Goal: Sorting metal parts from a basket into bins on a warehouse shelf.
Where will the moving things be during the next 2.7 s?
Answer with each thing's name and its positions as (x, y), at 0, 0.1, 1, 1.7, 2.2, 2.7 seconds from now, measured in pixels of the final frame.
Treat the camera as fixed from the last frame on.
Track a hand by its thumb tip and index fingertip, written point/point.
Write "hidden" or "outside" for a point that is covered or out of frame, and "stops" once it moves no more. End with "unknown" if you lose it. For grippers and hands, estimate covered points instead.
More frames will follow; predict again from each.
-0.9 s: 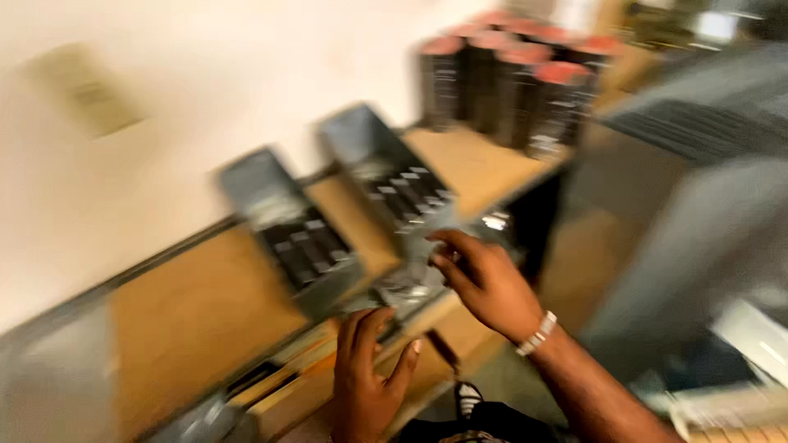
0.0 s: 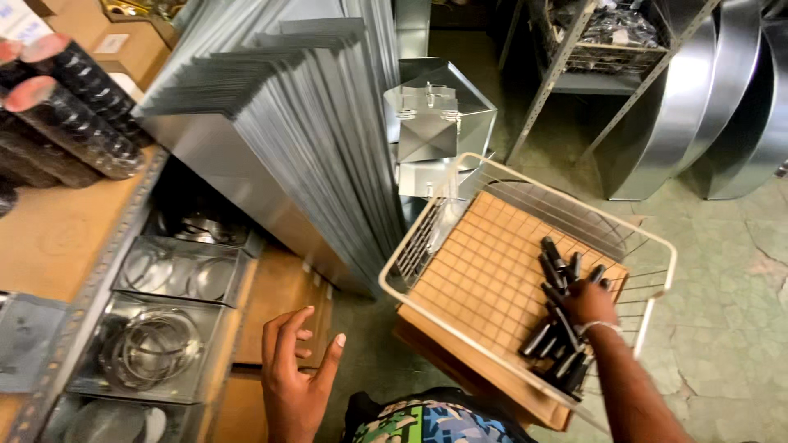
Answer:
black cylindrical metal part: hidden hidden (409, 248) outside hidden hidden
left hand: (337, 339)/(314, 312) (360, 338)/(339, 313) (249, 398)/(224, 383) outside outside outside
right hand: (556, 293)/(563, 299) (551, 305)/(561, 309) (420, 243)/(413, 235) outside outside outside

